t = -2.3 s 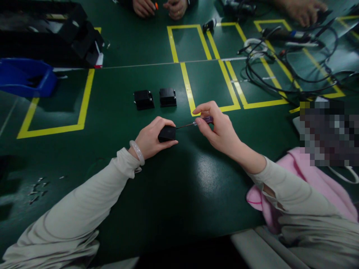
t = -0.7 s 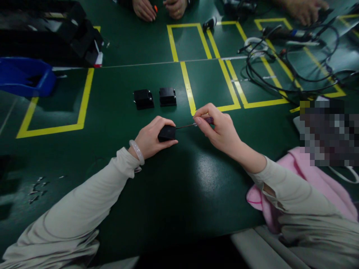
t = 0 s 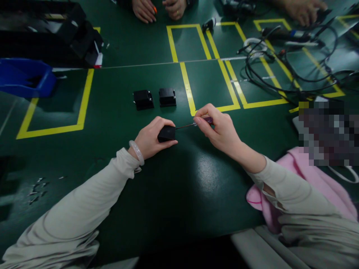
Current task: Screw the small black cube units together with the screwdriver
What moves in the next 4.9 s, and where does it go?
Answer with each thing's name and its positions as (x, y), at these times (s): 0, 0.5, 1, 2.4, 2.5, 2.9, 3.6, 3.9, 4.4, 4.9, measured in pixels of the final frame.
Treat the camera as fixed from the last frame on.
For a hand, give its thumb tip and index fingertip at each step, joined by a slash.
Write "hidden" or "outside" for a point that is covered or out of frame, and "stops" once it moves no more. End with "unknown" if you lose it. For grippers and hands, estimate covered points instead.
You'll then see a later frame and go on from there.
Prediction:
screwdriver with purple handle: (195, 124) (195, 123) (195, 123) (196, 124) (196, 124) (195, 125) (190, 127) (188, 127) (175, 118) (176, 117)
left hand: (177, 141)/(174, 128) (177, 141)/(174, 128) (177, 141)/(173, 127) (177, 143)/(175, 129) (177, 143)/(175, 129) (178, 143)/(175, 129) (175, 146)/(170, 132) (174, 146)/(172, 133) stops
right hand: (195, 120)/(196, 121) (195, 120)/(196, 121) (195, 120)/(195, 119) (198, 119)/(196, 117) (197, 119)/(196, 119) (195, 120)/(196, 121) (193, 126)/(191, 124) (187, 123)/(191, 123) (167, 117)/(169, 116) (169, 116)/(170, 115)

